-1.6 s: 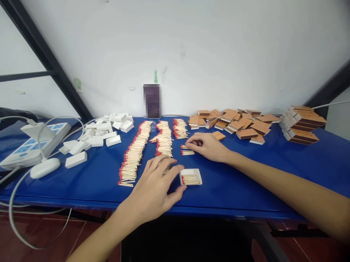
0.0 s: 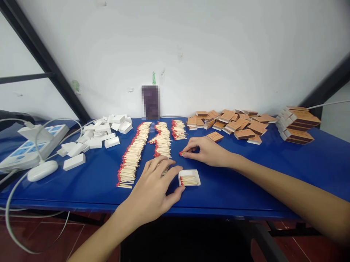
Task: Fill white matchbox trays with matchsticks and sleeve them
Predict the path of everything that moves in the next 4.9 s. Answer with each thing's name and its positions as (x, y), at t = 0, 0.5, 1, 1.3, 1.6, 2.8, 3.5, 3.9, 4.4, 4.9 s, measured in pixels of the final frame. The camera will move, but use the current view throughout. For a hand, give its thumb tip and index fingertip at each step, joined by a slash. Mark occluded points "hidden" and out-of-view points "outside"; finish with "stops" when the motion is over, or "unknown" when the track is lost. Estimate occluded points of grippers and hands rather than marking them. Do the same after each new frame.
small bunch of red-tipped matchsticks: (186, 154) (186, 153) (188, 151) (189, 150) (189, 150) (185, 175) stops
right hand: (182, 154)/(181, 156) (184, 154)/(184, 157) (188, 152)/(190, 152) (196, 151)/(193, 151) (200, 151)/(194, 150) (185, 179)/(187, 182) (190, 175)/(191, 179) (188, 178)/(189, 181) (197, 172)/(197, 175) (190, 177)/(196, 179)

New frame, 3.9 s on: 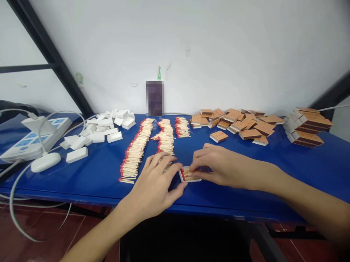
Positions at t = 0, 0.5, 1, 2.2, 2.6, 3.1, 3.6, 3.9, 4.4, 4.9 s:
white matchbox tray: (190, 175) (190, 173) (189, 173) (188, 166) (183, 159) (187, 163) (193, 176) (191, 176) (194, 183) (191, 178)
single red-tipped matchstick: hidden hidden hidden (198, 175) (198, 175) (194, 179) (197, 161) (197, 160) (198, 158) (196, 157)
left hand: (184, 181)/(184, 169) (185, 180)/(184, 168) (185, 180)/(185, 168) (181, 173)/(182, 160) (176, 168)/(175, 154) (179, 173)/(180, 156) (185, 183)/(185, 170) (185, 183)/(184, 173) (188, 187)/(185, 176) (186, 187)/(183, 175)
right hand: (192, 176)/(192, 179) (201, 170)/(200, 173) (193, 175)/(199, 177) (193, 165)/(207, 169) (202, 168)/(194, 175) (197, 175)/(195, 178) (204, 161)/(206, 162) (205, 162)/(207, 163) (206, 160)/(208, 160) (206, 160)/(209, 161)

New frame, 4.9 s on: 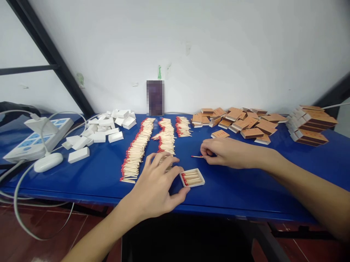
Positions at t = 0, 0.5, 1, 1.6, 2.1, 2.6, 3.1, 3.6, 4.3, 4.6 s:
single red-tipped matchstick: (197, 156) (194, 178) hidden hidden hidden hidden hidden hidden hidden hidden
right hand: (207, 159)/(211, 161) (207, 181)/(211, 182) (198, 177)/(201, 177) (192, 139)/(189, 135) (188, 136)/(187, 138) (191, 147)/(191, 149) (189, 144)/(190, 147) (186, 147)/(187, 148) (186, 145)/(187, 148) (189, 135)/(185, 138)

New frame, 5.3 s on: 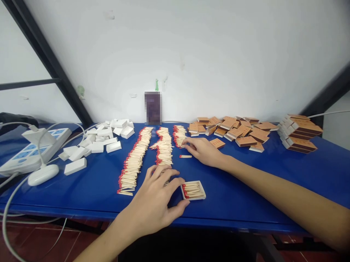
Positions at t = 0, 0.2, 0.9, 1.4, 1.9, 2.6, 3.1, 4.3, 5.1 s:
right hand: (186, 146)/(182, 146) (186, 145)/(181, 142) (184, 142)/(184, 146) (187, 144)/(186, 147) (193, 143)/(191, 145) (187, 146)/(187, 149) (186, 142)/(185, 144) (185, 147)/(184, 147) (186, 149)/(181, 148)

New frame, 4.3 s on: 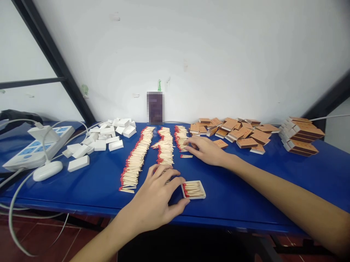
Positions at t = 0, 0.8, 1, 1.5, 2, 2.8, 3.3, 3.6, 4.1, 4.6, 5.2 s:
right hand: (186, 147)/(185, 147) (187, 149)/(182, 148) (187, 149)/(182, 148) (189, 148)/(185, 150) (188, 147)/(183, 148) (187, 148)/(187, 152) (190, 153)/(189, 155) (190, 156)/(189, 157) (187, 157)/(185, 159) stops

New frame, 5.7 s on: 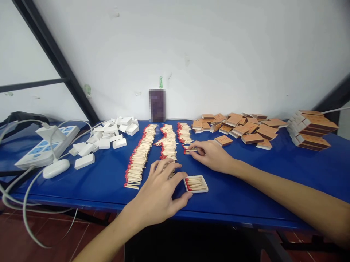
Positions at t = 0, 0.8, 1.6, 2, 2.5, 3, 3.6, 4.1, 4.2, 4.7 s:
right hand: (191, 152)/(189, 152) (193, 151)/(192, 153) (191, 150)/(191, 153) (192, 152)/(191, 154) (192, 152)/(192, 156) (192, 154)/(193, 157) (192, 149)/(192, 151) (193, 147)/(194, 151) (194, 148)/(195, 151) (195, 150)/(196, 153)

